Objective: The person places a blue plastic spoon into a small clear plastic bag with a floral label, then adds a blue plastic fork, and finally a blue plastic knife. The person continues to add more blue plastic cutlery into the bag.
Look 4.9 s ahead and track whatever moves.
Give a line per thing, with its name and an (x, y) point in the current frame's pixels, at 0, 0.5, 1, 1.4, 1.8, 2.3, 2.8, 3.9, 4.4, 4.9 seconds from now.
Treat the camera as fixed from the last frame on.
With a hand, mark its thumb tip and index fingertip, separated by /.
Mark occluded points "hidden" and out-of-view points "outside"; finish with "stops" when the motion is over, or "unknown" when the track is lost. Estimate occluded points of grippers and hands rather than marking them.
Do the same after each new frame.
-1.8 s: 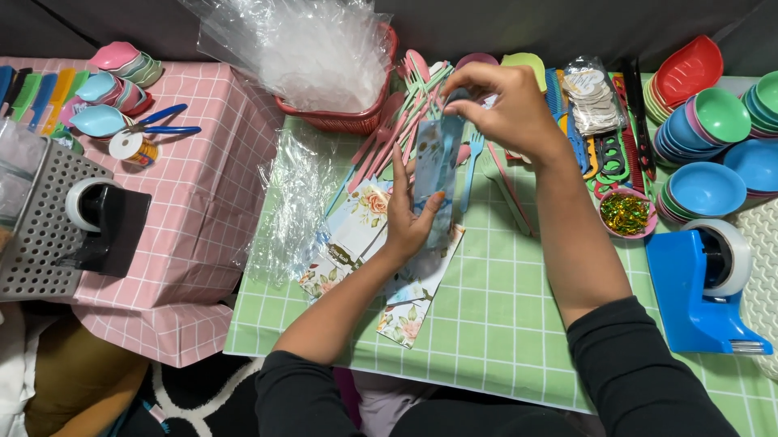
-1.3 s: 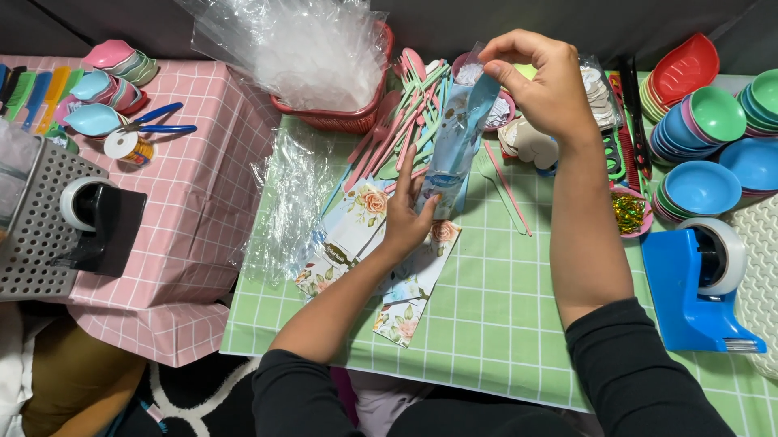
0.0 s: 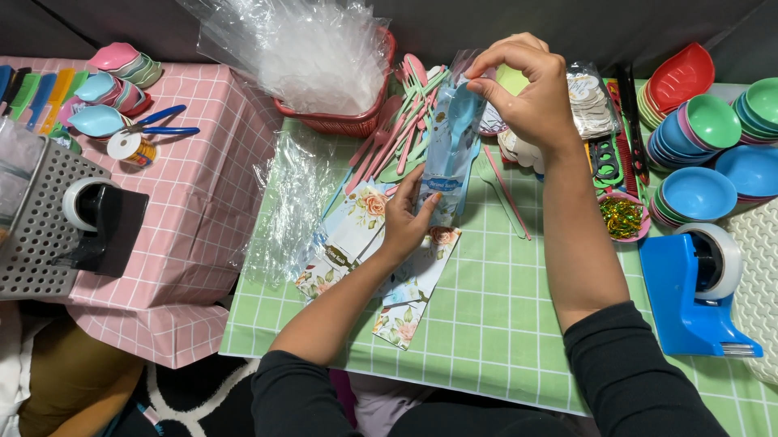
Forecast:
clear bag with blue floral card: (452, 148) (451, 149) (449, 147) (391, 136) (396, 139) (404, 139) (419, 143) (464, 162) stops
blue plastic spoon: (455, 146) (453, 149) (447, 156) (398, 146) (403, 146) (409, 147) (423, 149) (463, 171) stops
blue plastic fork: (469, 176) (469, 176) (469, 176) (469, 176) (469, 176) (459, 191) (490, 149) (623, 62) hidden hidden
left hand: (438, 197)/(425, 165) (439, 197)/(427, 164) (436, 195)/(426, 165) (400, 176)/(387, 161) (405, 176)/(393, 163) (410, 180)/(399, 164) (418, 184)/(411, 169) (432, 204)/(435, 183) stops
right hand: (462, 82)/(473, 76) (455, 90)/(470, 81) (458, 82)/(473, 79) (503, 46)/(505, 41) (475, 140)/(462, 137) (472, 146)/(462, 134) (532, 83)/(524, 67) outside (506, 63)/(523, 57) (510, 75)/(491, 76)

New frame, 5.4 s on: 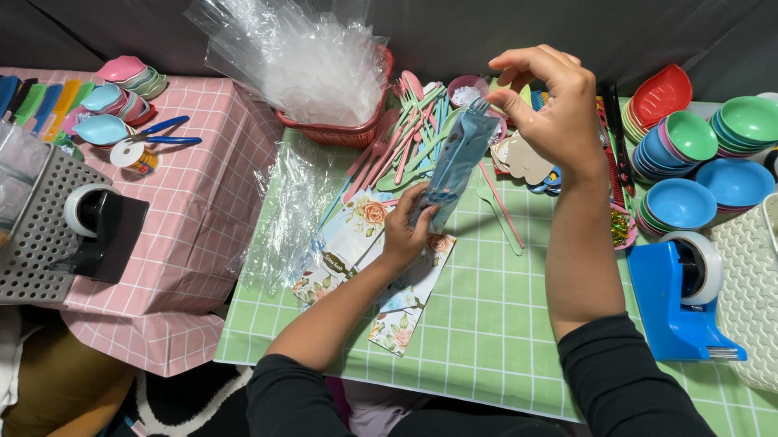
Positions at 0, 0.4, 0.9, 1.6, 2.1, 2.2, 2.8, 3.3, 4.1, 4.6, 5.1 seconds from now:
clear bag with blue floral card: (458, 164) (458, 166) (456, 167) (449, 166) (450, 166) (449, 166) (449, 166) (446, 166) (442, 167) (445, 167) (449, 170)
blue plastic spoon: (457, 175) (457, 175) (454, 175) (450, 174) (450, 173) (449, 174) (449, 173) (446, 174) (441, 171) (445, 173) (449, 176)
blue plastic fork: (462, 148) (462, 149) (454, 157) (447, 156) (447, 162) (448, 162) (447, 162) (442, 166) (437, 167) (439, 168) (443, 172)
left hand: (433, 208)/(428, 186) (432, 208)/(428, 186) (435, 211)/(430, 187) (439, 211)/(429, 184) (438, 211)/(430, 185) (435, 209)/(427, 185) (435, 208)/(428, 186) (435, 210)/(429, 187) (436, 206)/(434, 194) stops
right hand: (479, 93)/(492, 72) (493, 100)/(497, 101) (465, 120)/(465, 110) (461, 105)/(466, 104) (458, 119)/(461, 111) (452, 129)/(459, 105) (463, 149)/(458, 119) (457, 149)/(443, 133) (441, 133)/(455, 113) (437, 118)/(452, 109) (447, 154)/(447, 137)

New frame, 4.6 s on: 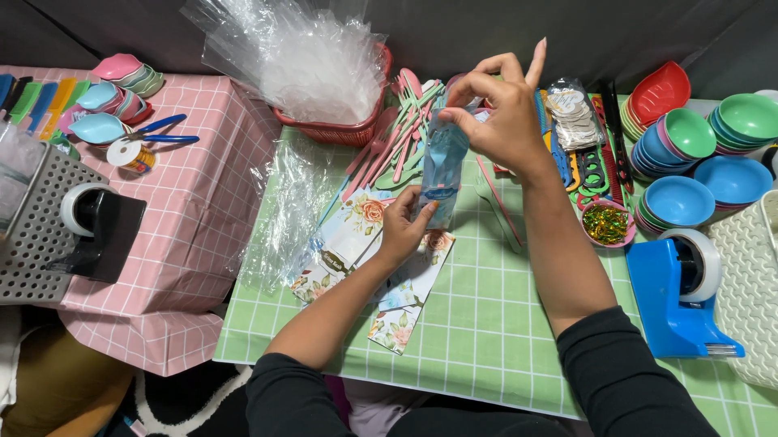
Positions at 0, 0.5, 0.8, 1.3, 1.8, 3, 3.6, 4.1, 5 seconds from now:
clear bag with blue floral card: (444, 164) (447, 167) (446, 167) (446, 167) (444, 170) (505, 230) (471, 223) (463, 220) (467, 215)
blue plastic spoon: (444, 170) (447, 173) (446, 173) (446, 173) (444, 176) hidden (473, 232) stops
blue plastic fork: (438, 165) (441, 170) (441, 169) (441, 171) (440, 173) hidden (469, 229) stops
blue plastic chopstick: (333, 200) (333, 200) (333, 200) (333, 200) (333, 200) (333, 200) (333, 200) (333, 200) (365, 161)
left hand: (435, 204)/(435, 194) (437, 207)/(437, 195) (436, 206)/(434, 194) (436, 207)/(434, 192) (434, 205)/(434, 193) (474, 259)/(464, 261) (460, 272)/(452, 270) (453, 272)/(450, 269) (461, 267)/(457, 257)
right hand: (435, 115)/(450, 106) (445, 151)/(445, 134) (443, 140)/(450, 135) (447, 149)/(451, 149) (453, 138)/(457, 141) (389, 167)/(379, 163) (363, 175)/(357, 170) (343, 161)/(342, 167) (396, 154)/(390, 151)

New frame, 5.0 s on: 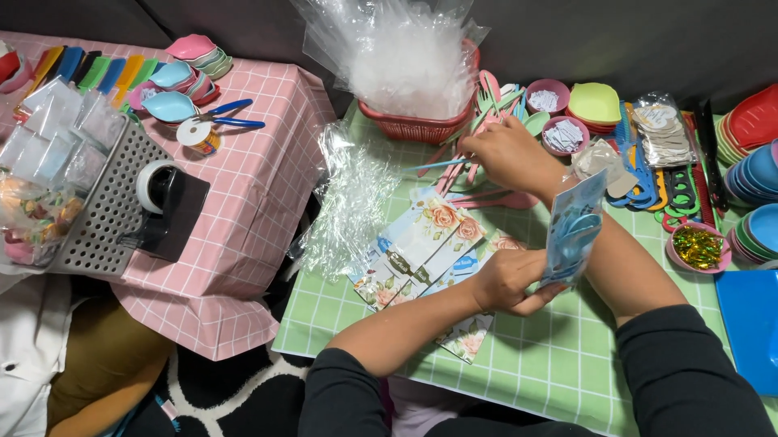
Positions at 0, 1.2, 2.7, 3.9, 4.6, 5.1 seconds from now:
clear bag with blue floral card: (573, 231) (570, 203) (552, 186) (551, 184) (494, 158) (493, 158)
blue plastic spoon: (573, 245) (568, 211) (552, 199) (549, 198) (500, 171) (498, 170)
blue plastic fork: (568, 243) (562, 210) (547, 196) (544, 195) (496, 172) (495, 171)
blue plastic chopstick: (442, 164) outside (569, 161) (569, 174) (485, 168) (484, 166)
left hand: (563, 284)/(556, 274) (532, 240)/(540, 214) (529, 231)/(527, 203) (526, 227)/(524, 203) (493, 202)/(487, 186) (491, 198)/(487, 183)
right hand: (476, 160)/(469, 156) outside (595, 97)/(601, 107) (595, 110)/(602, 70) (613, 76)/(623, 57) (526, 160)/(505, 163)

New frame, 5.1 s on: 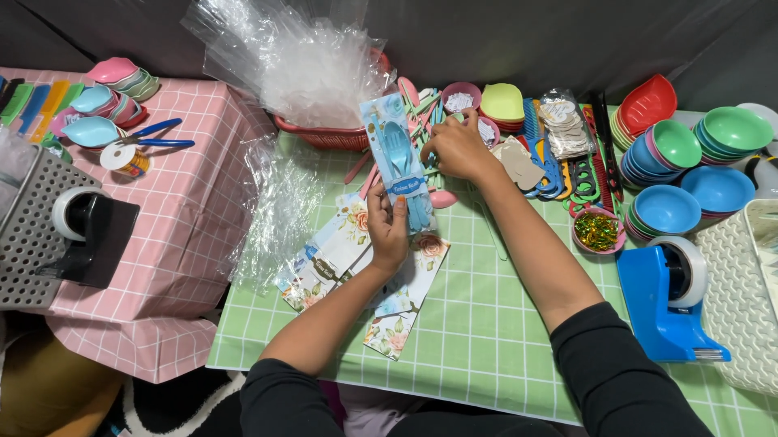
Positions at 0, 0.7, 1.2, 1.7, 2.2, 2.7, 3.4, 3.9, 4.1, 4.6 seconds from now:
clear bag with blue floral card: (399, 160) (402, 164) (405, 165) (428, 171) (448, 180) (456, 185) (461, 186) (462, 186) (462, 187) (456, 183)
blue plastic spoon: (405, 171) (409, 176) (411, 176) (432, 182) (449, 188) hidden hidden hidden hidden hidden
blue plastic fork: (402, 172) (406, 177) (409, 177) (429, 183) (445, 190) hidden hidden hidden hidden hidden
blue plastic chopstick: (395, 169) (399, 173) (401, 173) (420, 179) (439, 183) hidden hidden hidden hidden hidden
blue plastic chopstick: (430, 134) (455, 118) (460, 127) (525, 70) (592, 45) (543, 70) (493, 106) (474, 130) (464, 149) (455, 168)
left hand: (401, 199)/(396, 184) (403, 203)/(398, 188) (406, 204)/(400, 189) (418, 212)/(413, 192) (429, 222)/(428, 201) (432, 227)/(431, 206) (438, 229)/(434, 208) (440, 228)/(435, 207) stops
right hand: (447, 159)/(427, 163) (457, 103)/(449, 98) (459, 138)/(456, 134) (518, 58)/(526, 28) (607, 34)/(588, 39) (545, 48)/(559, 41) (491, 86)/(555, 10) (480, 94)/(509, 59) (480, 91)/(494, 80) (471, 101)/(481, 103)

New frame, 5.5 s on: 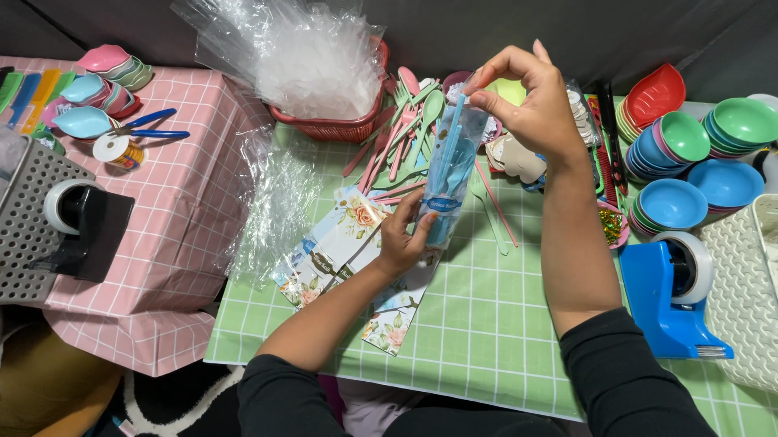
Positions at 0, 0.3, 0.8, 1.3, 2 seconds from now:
blue plastic chopstick: (446, 158) (444, 168) (446, 170) (444, 172) (438, 172)
right hand: (466, 94)/(480, 90) (455, 120)/(447, 90) (460, 106)/(460, 54) (458, 121)/(444, 72) (466, 111)/(458, 67)

